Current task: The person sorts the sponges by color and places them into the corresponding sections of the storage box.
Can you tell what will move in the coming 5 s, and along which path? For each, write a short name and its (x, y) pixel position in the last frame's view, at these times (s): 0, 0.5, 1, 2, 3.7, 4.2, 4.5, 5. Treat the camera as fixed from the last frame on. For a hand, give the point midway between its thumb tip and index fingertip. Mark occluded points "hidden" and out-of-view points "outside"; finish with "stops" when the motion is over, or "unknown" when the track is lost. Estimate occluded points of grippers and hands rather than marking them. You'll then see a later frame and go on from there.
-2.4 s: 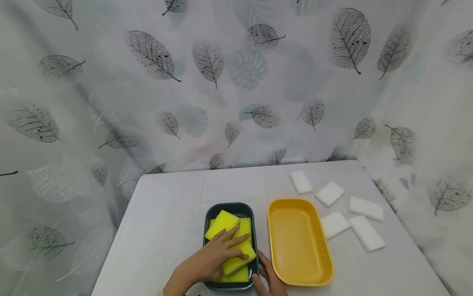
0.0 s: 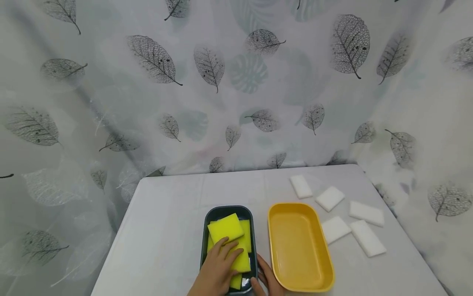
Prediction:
dark teal tray: (228, 249) (221, 242) (216, 236) (214, 233) (210, 232) stops
yellow sponge: (232, 260) (221, 253) (216, 244) (213, 241) stops
left hand: (242, 261) (229, 258) (223, 250) (221, 247) (269, 267) (265, 263) (266, 260) (277, 259)
right hand: (254, 264) (246, 255) (241, 249) (239, 246) (354, 238) unknown

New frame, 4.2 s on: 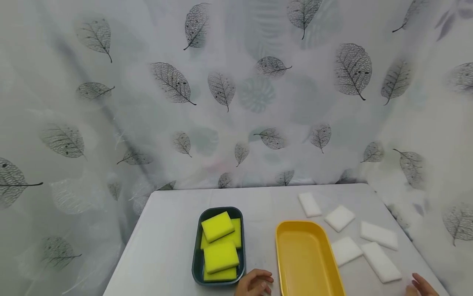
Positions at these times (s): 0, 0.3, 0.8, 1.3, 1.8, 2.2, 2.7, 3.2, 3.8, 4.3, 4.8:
white sponge: (381, 261) (381, 261) (381, 261) (380, 261) (383, 260) (364, 260) (351, 255) (316, 262) (302, 272) stops
left hand: (271, 279) (273, 276) (284, 275) (284, 276) (283, 272) stops

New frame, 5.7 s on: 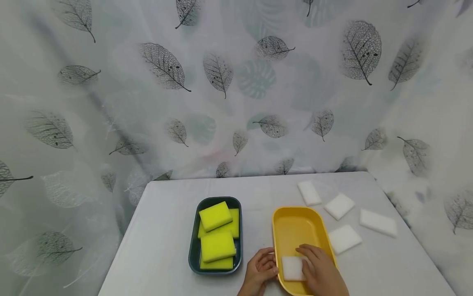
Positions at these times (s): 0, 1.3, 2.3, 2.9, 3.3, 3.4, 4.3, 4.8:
white sponge: (344, 239) (342, 241) (345, 239) (331, 236) (313, 239) (307, 240) (296, 248) (296, 255)
right hand: (301, 256) (344, 242) (349, 239) (337, 241) (316, 244) (311, 245) (301, 250) (300, 251)

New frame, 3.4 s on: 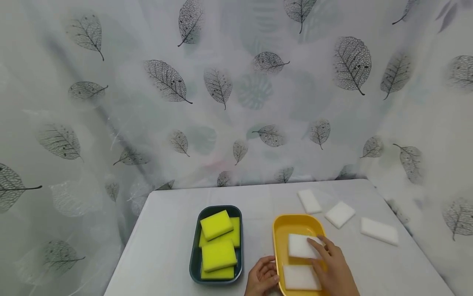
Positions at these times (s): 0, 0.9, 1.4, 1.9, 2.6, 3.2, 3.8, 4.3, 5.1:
white sponge: (306, 247) (297, 256) (297, 262) stops
right hand: (311, 251) (301, 258) (301, 259) (299, 260) (320, 239) (356, 229) (375, 226) (378, 231) (376, 231)

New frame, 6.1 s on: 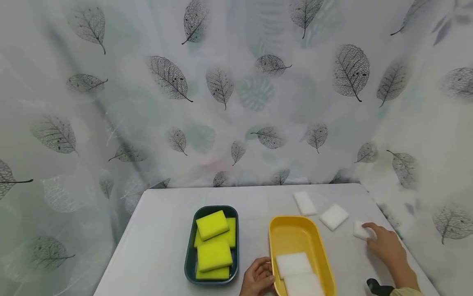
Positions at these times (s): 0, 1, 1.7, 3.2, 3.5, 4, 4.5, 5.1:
white sponge: (370, 234) (369, 233) (354, 233) (304, 235) (298, 239) stops
right hand: (370, 234) (371, 232) (358, 233) (303, 237) (298, 241) (294, 244) stops

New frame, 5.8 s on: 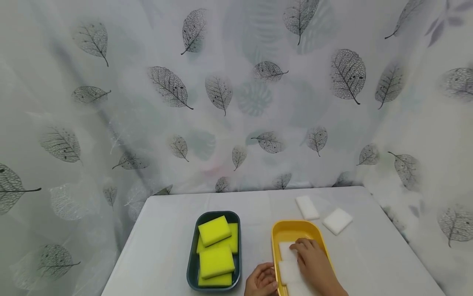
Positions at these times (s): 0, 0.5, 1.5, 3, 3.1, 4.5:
white sponge: (338, 220) (338, 220) (338, 220) (336, 220) (335, 219) (325, 212)
right hand: (296, 253) (296, 251) (327, 226) (343, 222) (342, 221) (335, 212)

